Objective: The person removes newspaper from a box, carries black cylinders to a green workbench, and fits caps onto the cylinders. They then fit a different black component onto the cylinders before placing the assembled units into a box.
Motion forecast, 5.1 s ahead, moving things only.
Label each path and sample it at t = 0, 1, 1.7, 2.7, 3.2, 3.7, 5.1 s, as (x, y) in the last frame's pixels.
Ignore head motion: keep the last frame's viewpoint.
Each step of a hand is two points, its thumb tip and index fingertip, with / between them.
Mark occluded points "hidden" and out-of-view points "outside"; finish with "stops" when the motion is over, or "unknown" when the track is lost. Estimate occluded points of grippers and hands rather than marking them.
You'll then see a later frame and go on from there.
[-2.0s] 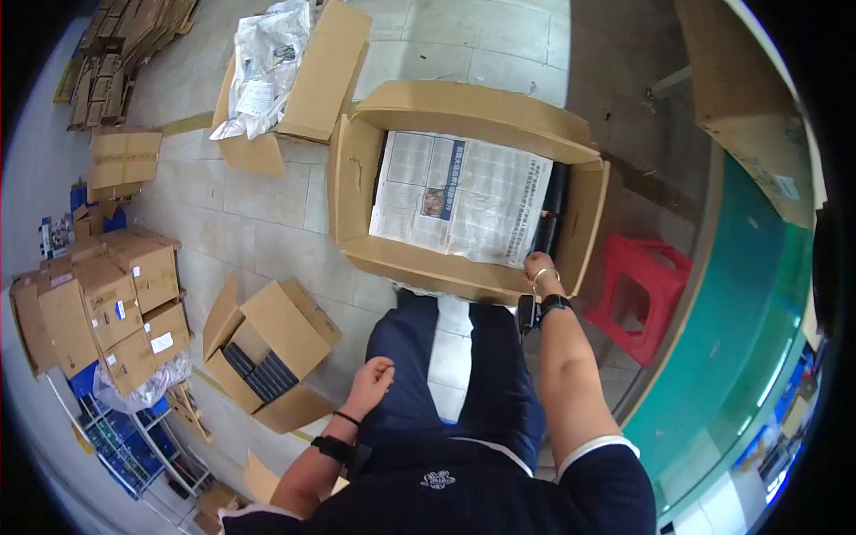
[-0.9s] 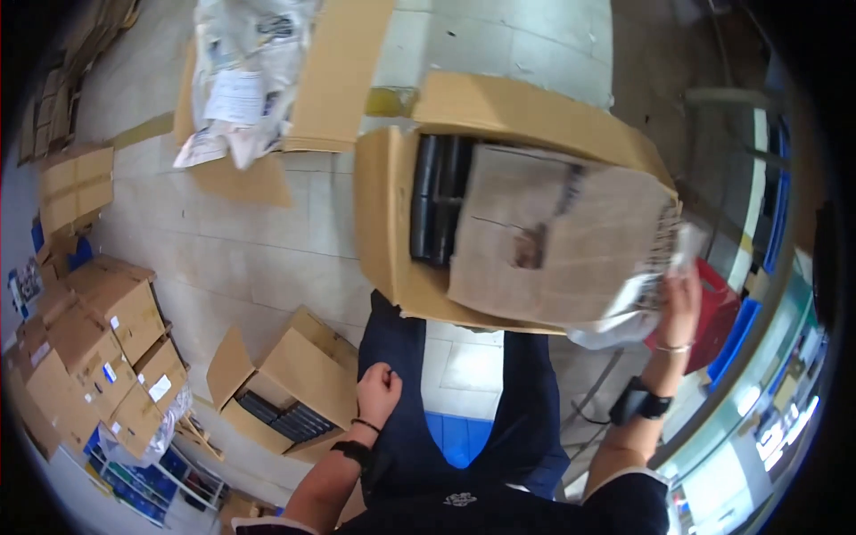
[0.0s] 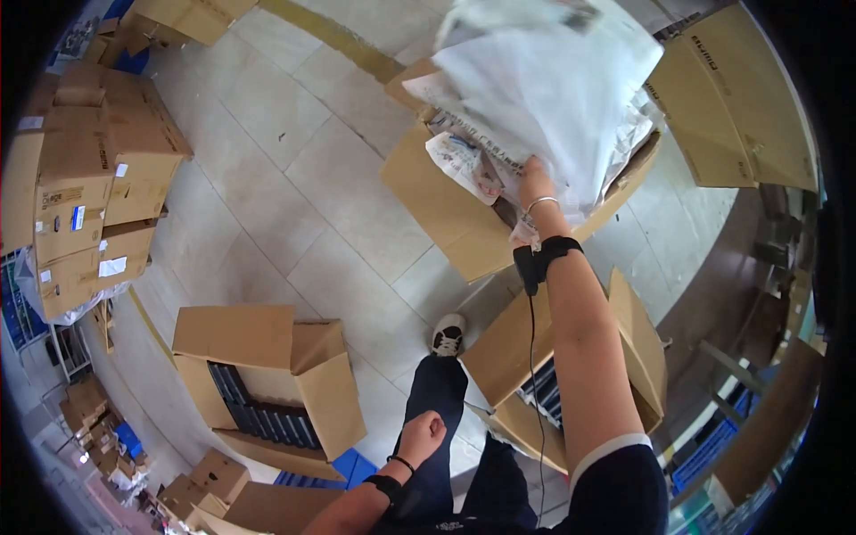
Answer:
newspaper sheet: (546, 91) (570, 127) (550, 141) (591, 175) stops
bunch of black cylinders: hidden hidden hidden (540, 372) (547, 378) (551, 384) (557, 375)
left hand: (445, 425)/(441, 423) (445, 418)/(442, 415) (443, 420)/(441, 416) (528, 341)/(519, 323) (533, 362)/(525, 344) (548, 376)/(536, 349) (545, 374)/(539, 358)
right hand: (532, 176)/(532, 166) (574, 172)/(585, 145) (536, 216)/(531, 189) (562, 400)/(568, 398) (560, 398)/(574, 400) (566, 401)/(566, 384) (573, 353)/(606, 342)

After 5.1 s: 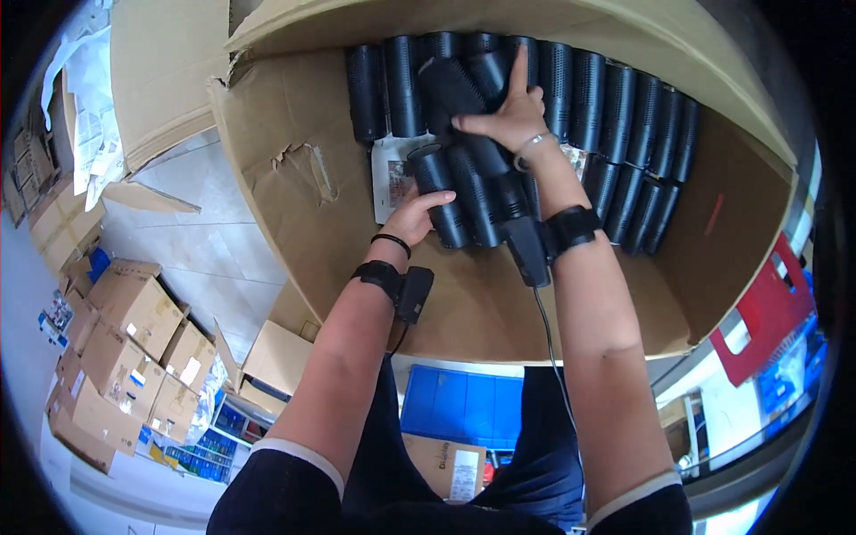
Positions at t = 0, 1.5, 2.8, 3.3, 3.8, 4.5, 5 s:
bunch of black cylinders: (475, 181) (522, 211) outside outside outside outside (717, 527)
black plastic cylinder: hidden hidden outside outside (696, 518) (693, 507) (679, 518)
black plastic cylinder: hidden hidden outside outside outside (734, 509) (733, 512)
left hand: (455, 194)/(448, 169) (487, 210)/(490, 186) outside/(529, 531) outside (749, 497)/(737, 491) (751, 493)/(773, 451) unknown
right hand: (463, 123)/(526, 49) (573, 188)/(561, 176) outside/(584, 502) outside outside/(708, 529) (703, 515)/(710, 489) (680, 523)/(692, 507)

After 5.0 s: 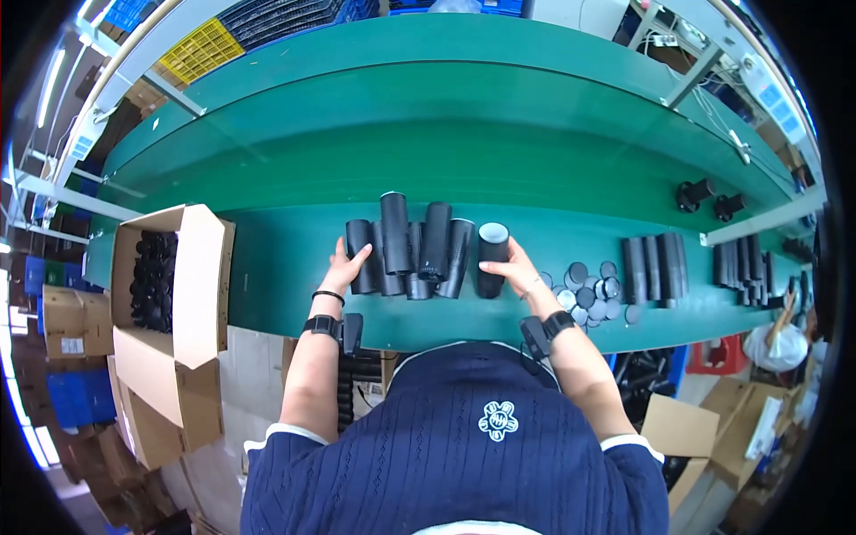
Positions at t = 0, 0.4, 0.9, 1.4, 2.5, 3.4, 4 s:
black plastic cylinder: (492, 259) (507, 251) (487, 256) (478, 257) (497, 256) (488, 251) (514, 290)
left hand: (371, 247)/(341, 237) (372, 244)/(342, 229) (357, 246)/(327, 227) (489, 276)/(490, 255) (503, 275)/(499, 263) (505, 249)/(498, 220) (525, 299)/(535, 264)
right hand: (482, 266)/(487, 235) (490, 272)/(500, 233) (482, 276)/(490, 235) (477, 275)/(487, 238) (510, 270)/(509, 261) (537, 281)/(545, 257) (552, 277)/(539, 243)

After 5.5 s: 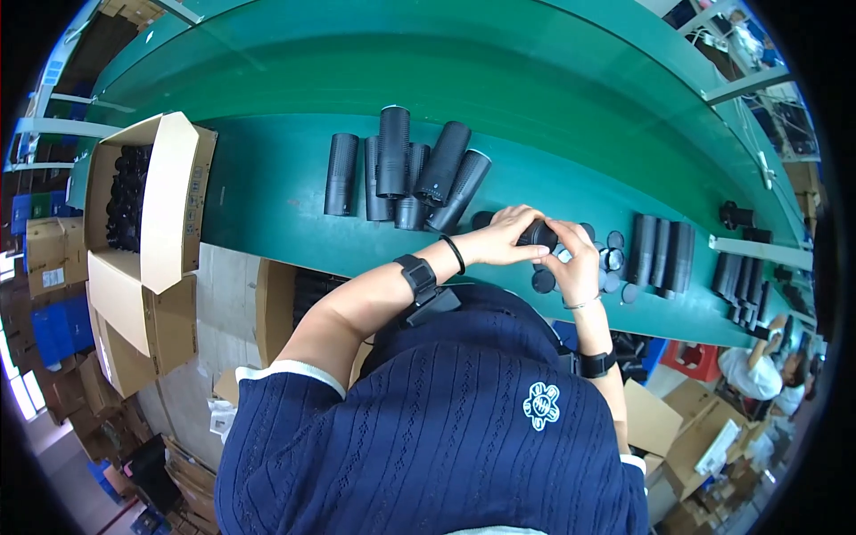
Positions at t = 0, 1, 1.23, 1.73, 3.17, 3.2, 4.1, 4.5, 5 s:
black plastic cylinder: (512, 230) (528, 228) (575, 239) (598, 248) (549, 220) (548, 220) (570, 99) (591, 122) (591, 122)
black plastic cylinder: (393, 152) (393, 152) (393, 152) (393, 152) (393, 152) (393, 152) (461, 168) (509, 200) (506, 216)
round black cap: (542, 237) (553, 234) (579, 234) (601, 244) (525, 179) (524, 178) (565, 67) (586, 88) (586, 88)
left hand: (543, 255)/(544, 219) (544, 252)/(543, 222) (529, 245)/(532, 216) (525, 251)/(535, 198) (485, 151)/(509, 173) (486, 151)/(509, 172) (473, 178)/(477, 132) (529, 203)/(524, 161) (525, 235)/(524, 194)
right hand: (539, 258)/(550, 222) (531, 258)/(544, 222) (516, 259)/(533, 218) (519, 225)/(513, 208) (556, 226)/(526, 217) (557, 224)/(528, 215) (548, 141)/(561, 115) (564, 245)/(560, 237) (554, 247)/(555, 241)

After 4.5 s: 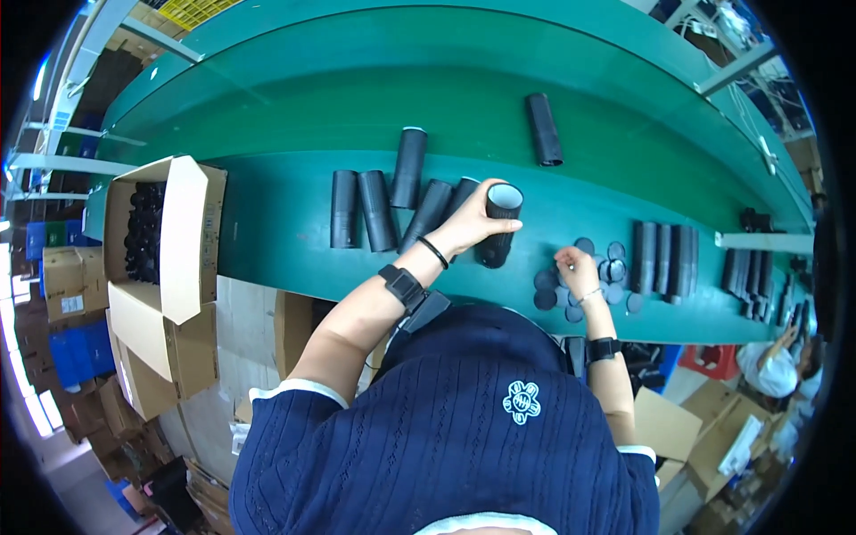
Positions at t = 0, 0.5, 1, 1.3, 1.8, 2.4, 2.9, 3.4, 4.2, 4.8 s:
black plastic cylinder: (499, 226) (500, 243) (503, 269) (500, 270) (507, 263) (496, 264) (492, 262) (510, 268) (519, 257) (560, 123)
black plastic cylinder: (459, 202) (459, 202) (459, 202) (459, 202) (459, 202) (459, 202) (459, 202) (459, 202) (459, 202) (471, 220)
round black cap: hidden (560, 263) (542, 241) (539, 259) (522, 264) (519, 265) (514, 262) (524, 267) (511, 233) (553, 93)
left hand: (519, 226)/(512, 186) (518, 258)/(516, 217) (515, 288)/(533, 248) (512, 292)/(530, 254) (521, 280)/(529, 237) (533, 285)/(532, 242) (531, 275)/(528, 243) (511, 276)/(513, 235) (492, 215)/(504, 205) (489, 219)/(480, 164)
right hand: (563, 261)/(559, 254) (554, 264)/(555, 258) (547, 244)/(553, 231) (556, 246)/(535, 226) (532, 277)/(530, 237) (534, 278)/(533, 243) (525, 279)/(529, 243) (513, 262)/(506, 243) (499, 286)/(512, 234) (559, 160)/(571, 135)

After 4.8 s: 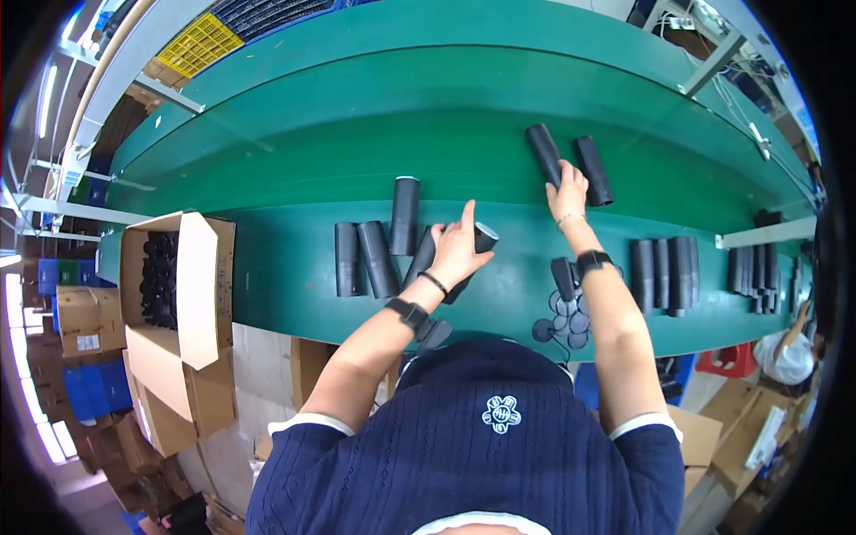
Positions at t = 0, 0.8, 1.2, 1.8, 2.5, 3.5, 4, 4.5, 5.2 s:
black plastic cylinder: (547, 156) (586, 167) stops
black plastic cylinder: (468, 261) (486, 283) (482, 279) (494, 307) (484, 287) (484, 295) (486, 290) stops
round black cap: (536, 128) (572, 148) stops
round black cap: (543, 330) (543, 330) (541, 330) (521, 283) (505, 289) (490, 292) (509, 293) (500, 292) (495, 293)
left hand: (487, 257)/(474, 205) (494, 292)/(490, 267) (499, 280)/(489, 242) (502, 320)/(518, 280) (513, 309)/(513, 266) (497, 298)/(493, 273) (520, 306)/(513, 272) (517, 307)/(511, 277) (506, 305)/(504, 258)
right hand: (552, 191)/(561, 165) (509, 284)/(506, 270) (549, 339)/(542, 312) (535, 294)/(524, 257) (517, 306)/(514, 271) (492, 313)/(491, 280) (518, 311)/(518, 276) (510, 312)/(507, 279) (500, 289)/(491, 274)

